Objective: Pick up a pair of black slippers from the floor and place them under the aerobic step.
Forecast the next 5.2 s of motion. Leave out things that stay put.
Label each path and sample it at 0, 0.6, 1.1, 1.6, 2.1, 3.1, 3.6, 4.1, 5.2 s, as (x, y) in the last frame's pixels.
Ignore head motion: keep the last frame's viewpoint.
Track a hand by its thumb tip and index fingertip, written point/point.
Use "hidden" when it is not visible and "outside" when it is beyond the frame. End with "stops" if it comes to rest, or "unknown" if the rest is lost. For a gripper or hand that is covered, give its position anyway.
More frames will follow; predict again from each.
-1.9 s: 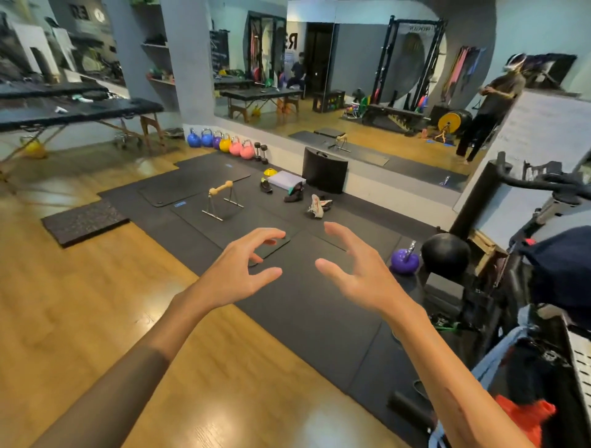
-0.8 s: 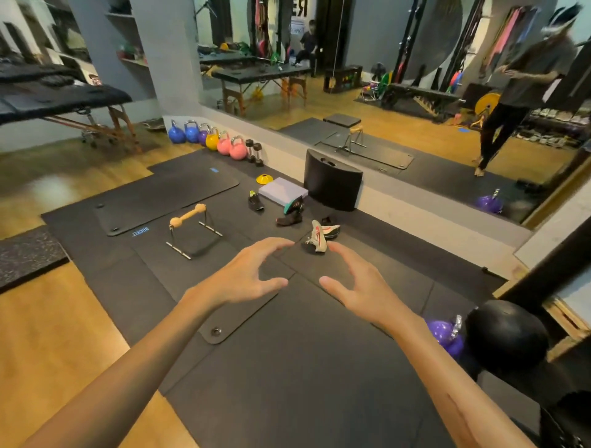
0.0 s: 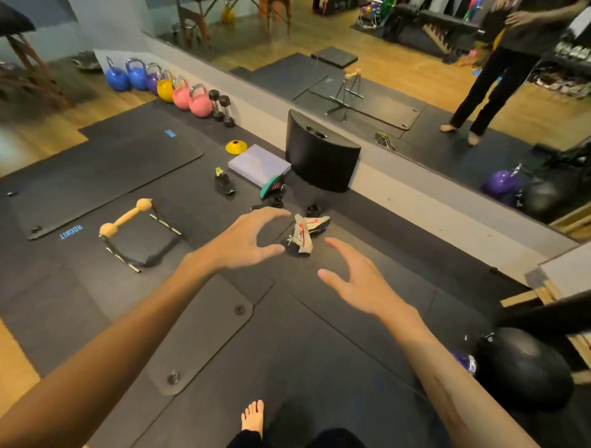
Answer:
black slipper with pink heel: (269, 205) (269, 205) (269, 205) (269, 205) (265, 209) (300, 207) (294, 205) (300, 200) (315, 24)
black slipper with pink heel: (313, 211) (313, 211) (313, 211) (313, 211) (316, 202) (313, 205) (321, 205) (312, 197) (332, 24)
left hand: (286, 246)/(290, 211) (307, 130)/(297, 113) (293, 158)/(290, 145) (293, 195)/(294, 186) (285, 204)/(279, 201) (297, 216)/(298, 212) (292, 209)/(293, 209) (298, 199)/(298, 201) (316, 8)/(312, 8)
right hand: (320, 270)/(326, 236) (333, 144)/(332, 125) (309, 164)/(309, 154) (294, 190)/(293, 184) (305, 206)/(308, 204) (309, 213)/(311, 212) (320, 208)/(320, 204) (311, 203)/(312, 204) (328, 17)/(335, 21)

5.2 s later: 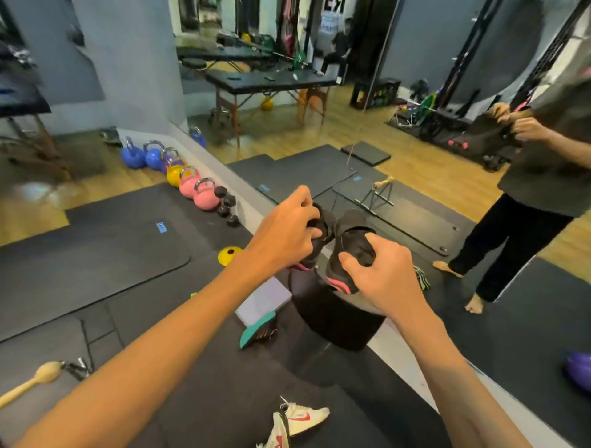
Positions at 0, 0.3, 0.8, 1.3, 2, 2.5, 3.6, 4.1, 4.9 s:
black slipper with pink heel: (319, 233) (298, 226) (97, 375) hidden hidden hidden hidden hidden hidden
black slipper with pink heel: (350, 249) (335, 225) (162, 367) hidden hidden hidden hidden hidden hidden
left hand: (319, 225)/(311, 222) (298, 213)/(288, 213) (81, 357)/(68, 363) unknown
right hand: (341, 250)/(357, 256) (324, 223)/(339, 232) (128, 340)/(151, 324) unknown

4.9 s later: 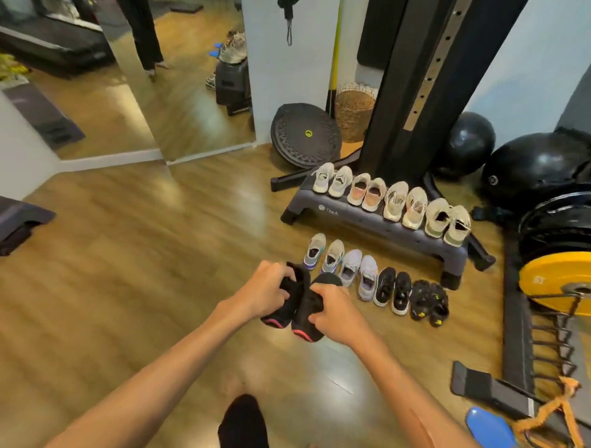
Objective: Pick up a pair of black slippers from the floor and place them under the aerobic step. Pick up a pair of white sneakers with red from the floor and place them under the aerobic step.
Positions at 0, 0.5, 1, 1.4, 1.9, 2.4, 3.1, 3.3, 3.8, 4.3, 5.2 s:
black slipper with pink heel: (291, 294) (282, 200) (294, 194) (289, 219) (290, 231) (291, 189) hidden hidden hidden hidden hidden
black slipper with pink heel: (313, 306) (297, 212) (306, 201) (300, 223) (301, 235) (300, 189) hidden hidden hidden hidden hidden
left hand: (284, 291)/(294, 282) (280, 210)/(285, 208) (291, 204)/(292, 208) (287, 230)/(289, 231) (284, 246)/(286, 243) (309, 174)/(311, 167) outside outside outside unknown
right hand: (315, 315)/(309, 309) (295, 234)/(292, 231) (304, 215)/(301, 212) (295, 236)/(297, 233) (292, 251)/(292, 249) (308, 176)/(311, 168) outside outside outside unknown

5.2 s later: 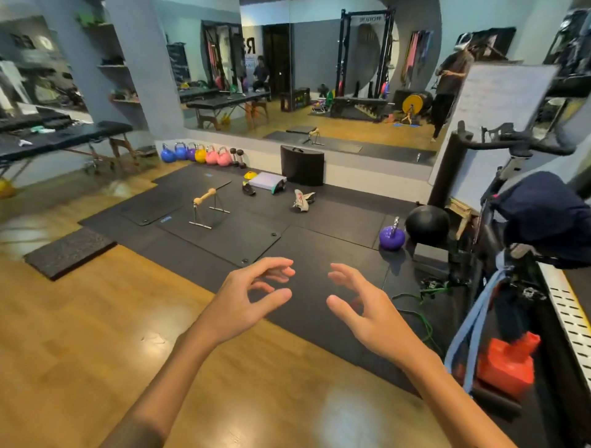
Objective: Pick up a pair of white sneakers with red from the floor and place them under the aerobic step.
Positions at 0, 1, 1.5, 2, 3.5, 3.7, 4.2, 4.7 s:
white sneaker with red swoosh: (300, 200) (300, 200) (300, 200) (300, 200) (300, 200) (301, 201) (308, 198) (317, 197)
left hand: (288, 291)/(291, 264) (282, 145)/(284, 136) (289, 130)/(288, 124) (279, 123)/(280, 119) (293, 198)/(292, 198) (296, 200)/(297, 201) (300, 201)/(299, 199) (302, 202)/(299, 199)
right hand: (329, 298)/(329, 265) (295, 149)/(298, 139) (297, 130)/(298, 125) (288, 127)/(290, 126) (302, 209)/(300, 207) (300, 212)/(297, 209) (312, 208)/(308, 205) (315, 206)/(314, 198)

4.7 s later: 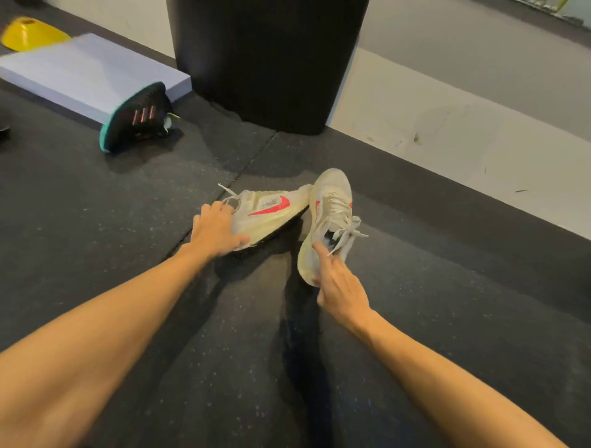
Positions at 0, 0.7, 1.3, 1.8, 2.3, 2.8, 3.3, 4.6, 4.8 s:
white sneaker with red swoosh: (330, 222) (338, 243) (497, 139) hidden hidden hidden hidden hidden hidden
white sneaker with red swoosh: (263, 212) (295, 241) (398, 145) hidden hidden hidden hidden hidden hidden
left hand: (246, 238)/(231, 218) (298, 287)/(298, 271) (401, 205)/(401, 179) unknown
right hand: (319, 288)/(315, 240) (324, 294)/(319, 263) (442, 207)/(448, 200) unknown

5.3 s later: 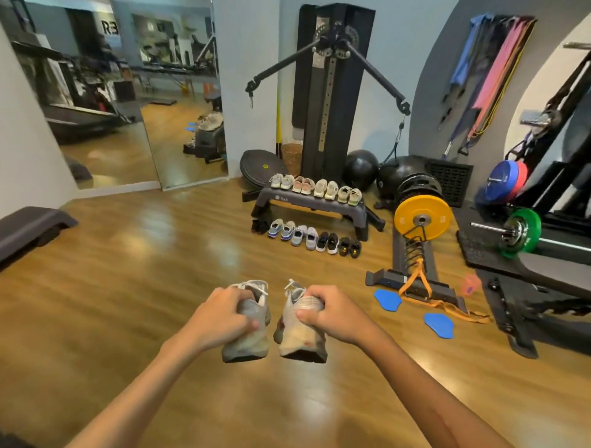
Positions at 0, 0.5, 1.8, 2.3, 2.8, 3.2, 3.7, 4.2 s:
white sneaker with red swoosh: (301, 325) (287, 232) (237, 166) (235, 170) (244, 207) (247, 215) (249, 218) (253, 218)
white sneaker with red swoosh: (248, 321) (258, 232) (226, 168) (225, 174) (235, 210) (239, 214) (241, 217) (245, 219)
left hand: (257, 326)/(255, 319) (261, 232)/(256, 232) (226, 171)/(228, 169) (222, 178)/(224, 178) (230, 223)/(233, 220) (238, 225)/(238, 221) (236, 227)/(239, 225) (240, 227)/(242, 224)
right hand: (297, 313)/(299, 310) (283, 225)/(285, 228) (236, 166)/(237, 166) (235, 174)/(233, 173) (242, 214)/(240, 213) (246, 225)/(244, 222) (245, 223)/(244, 222) (252, 225)/(250, 223)

